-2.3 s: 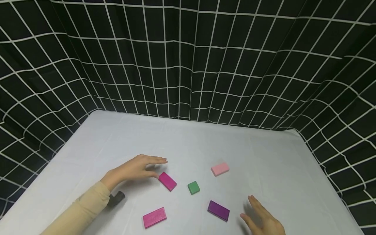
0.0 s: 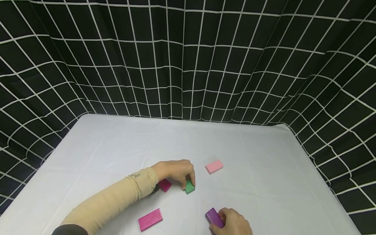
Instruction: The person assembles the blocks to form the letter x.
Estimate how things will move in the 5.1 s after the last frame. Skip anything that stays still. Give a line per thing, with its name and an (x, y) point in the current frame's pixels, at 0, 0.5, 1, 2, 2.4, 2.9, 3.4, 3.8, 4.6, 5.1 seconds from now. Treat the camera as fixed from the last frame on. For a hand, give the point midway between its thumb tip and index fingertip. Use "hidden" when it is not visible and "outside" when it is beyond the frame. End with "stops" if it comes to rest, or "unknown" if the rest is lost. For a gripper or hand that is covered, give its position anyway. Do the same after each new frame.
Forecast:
purple rectangular block: (215, 219) (214, 222) (213, 225) (208, 219) (207, 216) (205, 213) (202, 210) (200, 208) (197, 202) (196, 199)

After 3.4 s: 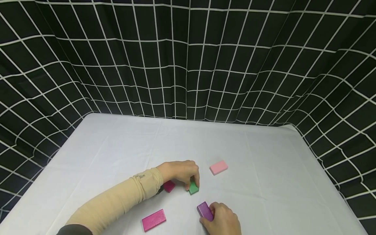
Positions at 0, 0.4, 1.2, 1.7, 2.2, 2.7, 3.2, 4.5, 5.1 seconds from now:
purple rectangular block: (206, 212) (204, 209) (201, 204) (200, 201) (199, 200) (199, 200) (199, 200) (200, 203) (200, 203)
right hand: (209, 218) (207, 215) (204, 208) (203, 206) (202, 205) (202, 204) (201, 204) (197, 191) (198, 192)

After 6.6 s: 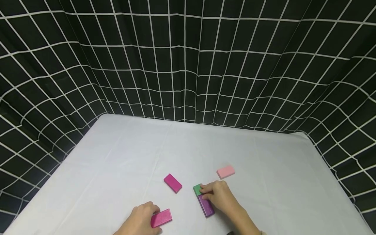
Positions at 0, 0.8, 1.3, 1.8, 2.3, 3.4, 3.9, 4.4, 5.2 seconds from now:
hot pink rectangular block: (160, 219) (158, 215) (162, 209) (166, 206) (170, 199) (177, 195) (181, 195) (184, 196) (186, 196)
left hand: (163, 223) (160, 221) (163, 214) (167, 211) (169, 204) (175, 202) (180, 201) (183, 203) (187, 202)

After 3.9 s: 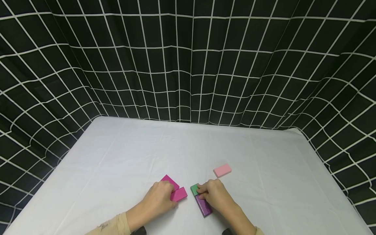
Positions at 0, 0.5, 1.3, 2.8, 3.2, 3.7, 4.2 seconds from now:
hot pink rectangular block: (178, 195) (182, 197) (183, 197) stops
left hand: (177, 202) (181, 204) (185, 202) (185, 202) (185, 202) (188, 201) (188, 196)

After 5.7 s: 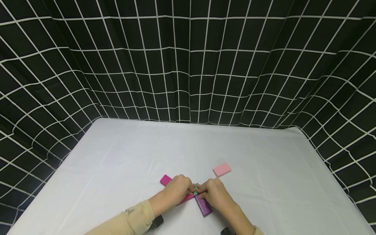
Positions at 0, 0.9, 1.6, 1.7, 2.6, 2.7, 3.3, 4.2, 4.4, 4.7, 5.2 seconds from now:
pale pink rectangular block: (222, 170) (221, 171) (221, 171) (221, 171) (217, 176) (217, 175) (216, 177) (212, 181) (210, 182) (208, 184) (207, 184)
right hand: (201, 195) (223, 171) (224, 172) (224, 172) (221, 177) (221, 177) (219, 179) (215, 181) unknown

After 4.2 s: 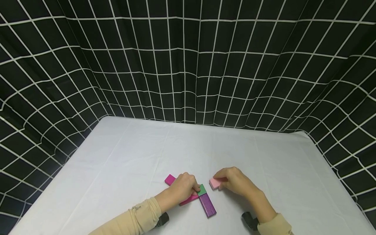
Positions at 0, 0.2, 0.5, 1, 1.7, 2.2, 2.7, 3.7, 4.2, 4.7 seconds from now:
pale pink rectangular block: (217, 183) (215, 184) (212, 186) (211, 186) stops

